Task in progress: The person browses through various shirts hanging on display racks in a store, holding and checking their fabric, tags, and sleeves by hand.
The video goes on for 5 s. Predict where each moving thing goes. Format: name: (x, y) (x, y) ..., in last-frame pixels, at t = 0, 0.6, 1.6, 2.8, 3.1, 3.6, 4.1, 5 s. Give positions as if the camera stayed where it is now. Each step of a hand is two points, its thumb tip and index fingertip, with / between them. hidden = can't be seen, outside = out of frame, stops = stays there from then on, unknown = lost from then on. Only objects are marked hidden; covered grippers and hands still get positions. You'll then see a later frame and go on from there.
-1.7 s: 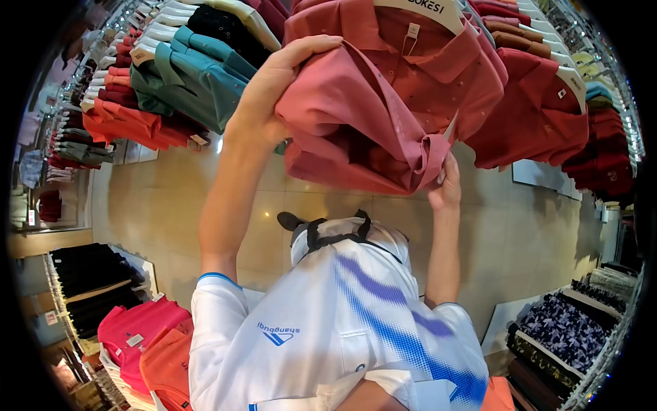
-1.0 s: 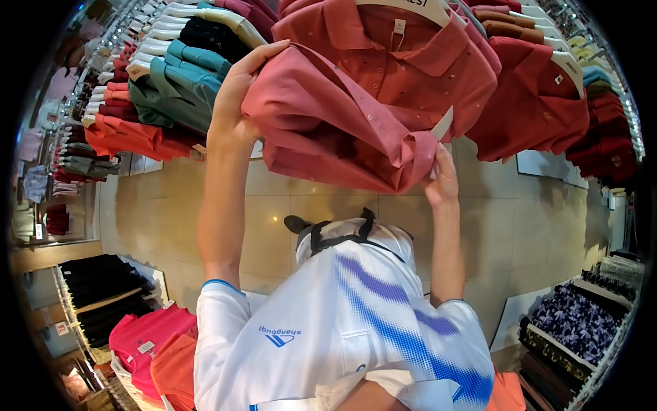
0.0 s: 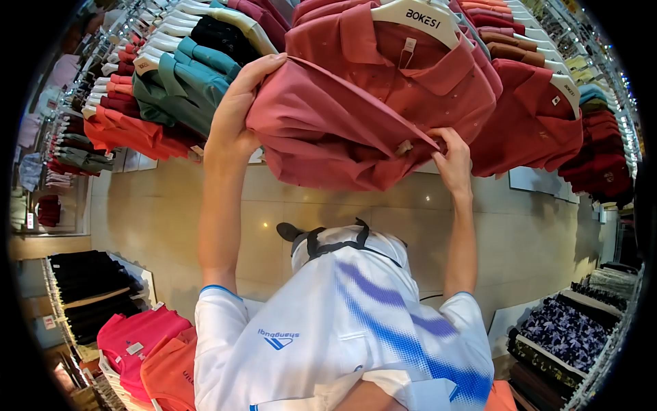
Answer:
pink studded polo shirt: (378, 103) (384, 109) (380, 110) (397, 125) (396, 127) (396, 127) (397, 125) (385, 113)
left hand: (268, 64)/(282, 53) (281, 49)/(292, 46) (243, 41)/(255, 34) (385, 182)/(391, 169) (383, 182)/(388, 166) (384, 184)/(388, 170) (386, 182)/(389, 166) (301, 189)/(297, 184)
right hand: (435, 147)/(432, 132) (463, 156)/(453, 142) (428, 184)/(431, 156) (401, 187)/(394, 172) (399, 197)/(391, 181) (399, 198)/(391, 179) (401, 195)/(393, 177) (421, 193)/(431, 178)

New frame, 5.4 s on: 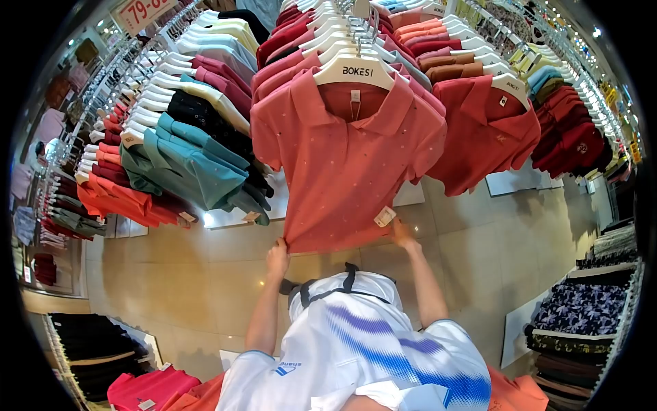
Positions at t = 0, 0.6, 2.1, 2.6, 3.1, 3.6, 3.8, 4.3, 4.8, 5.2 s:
left hand: (284, 249)/(281, 243) (297, 251)/(289, 244) (410, 202)/(411, 194) (402, 188)/(403, 184) (406, 161)/(402, 175) (401, 157)/(392, 173) (397, 154)/(392, 171) (401, 159)/(398, 174) stops
right hand: (390, 232)/(395, 217) (421, 161)/(428, 160) (416, 201)/(418, 177) (427, 199)/(433, 181) (440, 168)/(428, 165) (445, 168)/(429, 167) (443, 172)/(427, 169) (427, 188)/(418, 183) (423, 191)/(418, 182) (418, 196)/(415, 183)

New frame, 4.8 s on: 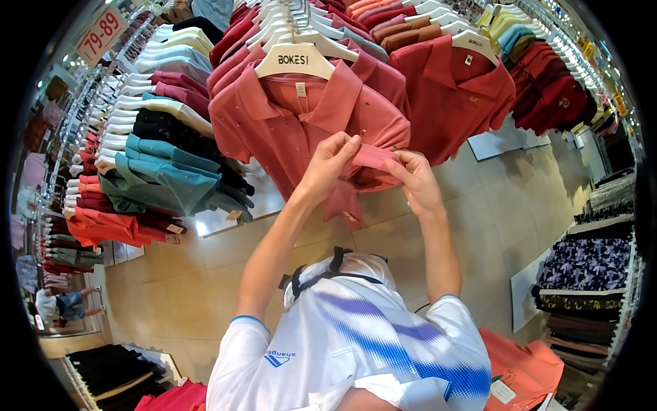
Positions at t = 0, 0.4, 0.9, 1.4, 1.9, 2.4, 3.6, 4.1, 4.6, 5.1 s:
pink studded polo shirt: (309, 135) (309, 135) (308, 134) (309, 130) (308, 128) (312, 129) (313, 127) (325, 133) (321, 130) (309, 128)
left hand: (358, 136)/(358, 152) (354, 136)/(354, 153) (351, 133)/(352, 150) (359, 156)/(350, 152) (327, 158)/(323, 152) (348, 157)/(348, 147) (358, 149)/(352, 145) (323, 167)/(315, 166) (238, 151)/(234, 152) (253, 170)/(246, 172)
right hand: (387, 164)/(380, 156) (382, 170)/(378, 157) (385, 164)/(379, 154) (403, 166)/(408, 158) (407, 170)/(413, 160) (413, 160)/(419, 151) (381, 181)/(383, 168) (375, 178)/(378, 182) (378, 172)/(383, 175) (278, 192)/(275, 167)

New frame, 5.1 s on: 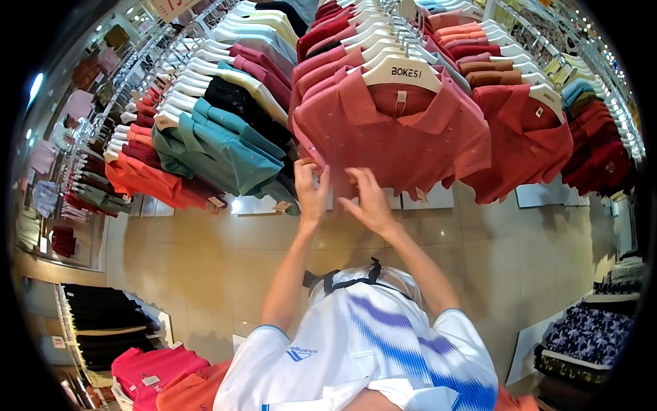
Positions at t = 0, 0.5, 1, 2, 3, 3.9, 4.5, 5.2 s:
left hand: (327, 168)/(320, 168) (341, 177)/(321, 163) (297, 168)/(293, 166) (316, 166)/(315, 165) (309, 163)/(303, 167) (280, 156)/(277, 160) (306, 168)/(310, 178) (311, 172)/(316, 183)
right hand: (347, 196)/(351, 171) (346, 171)/(344, 172) (362, 161)/(362, 169) (345, 162)/(343, 147) (342, 150)/(346, 151) (364, 153)/(369, 153) (332, 164)/(337, 169) (333, 180)/(343, 183)

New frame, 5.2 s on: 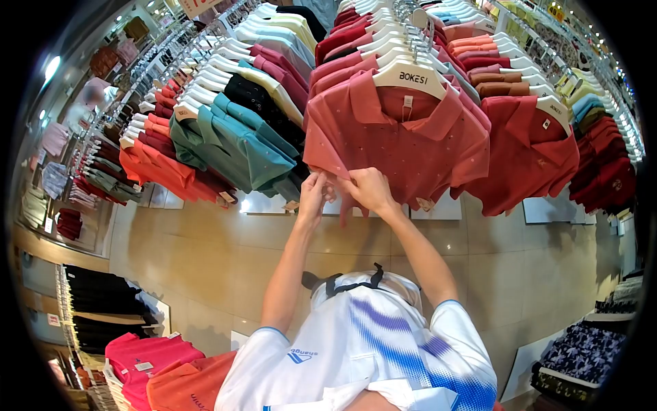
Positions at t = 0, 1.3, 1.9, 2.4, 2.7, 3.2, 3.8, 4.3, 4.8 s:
pink studded polo shirt: (397, 144) (399, 144) (403, 149) (398, 136) (413, 141) stops
red polo shirt with chest logo: (528, 152) (528, 152) (528, 152) (528, 152) (528, 152) (526, 148) (544, 148) (552, 153) (559, 158)
left hand: (323, 171)/(326, 181) (374, 201)/(365, 204) (446, 202)/(436, 202) (455, 176)/(440, 181) (455, 216)/(438, 208) (498, 211)/(484, 207) (512, 216)/(507, 209) (530, 196)/(530, 203) (548, 194)/(547, 198)
right hand: (343, 179)/(352, 182) (444, 191)/(450, 195) (436, 235)/(441, 226) (497, 213)/(497, 210) (536, 190)/(545, 193) (529, 194)/(528, 194) (548, 185)/(541, 180) (542, 189)/(538, 185) (554, 217)/(552, 213)

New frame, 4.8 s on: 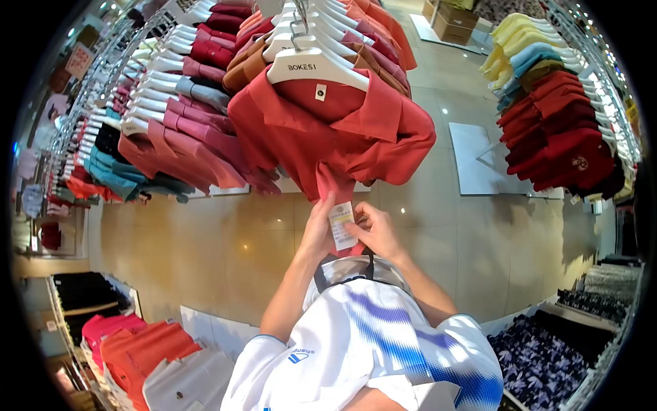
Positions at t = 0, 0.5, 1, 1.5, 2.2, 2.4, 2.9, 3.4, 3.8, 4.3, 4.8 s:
red polo shirt with chest logo: (328, 139) (343, 143) (340, 143) (337, 141) (338, 139) (338, 140) (338, 142) stops
left hand: (330, 192)/(339, 196) (357, 214)/(354, 207) (352, 208)/(354, 205) (350, 203)/(355, 203) (323, 174)/(335, 174) (315, 174)/(332, 173) (347, 206)/(341, 195) (312, 207)/(315, 195) (307, 207)/(305, 203) (353, 210)/(353, 200) (322, 189)/(321, 186)
right hand: (347, 225)/(352, 217) (368, 228)/(371, 223) (362, 224)/(364, 221) (361, 216)/(364, 213) (358, 233)/(356, 218) (361, 226)/(364, 219) (362, 213)/(360, 208) (395, 197)/(396, 194) (400, 186)/(400, 190) (367, 199)/(364, 198) (386, 193)/(384, 187)

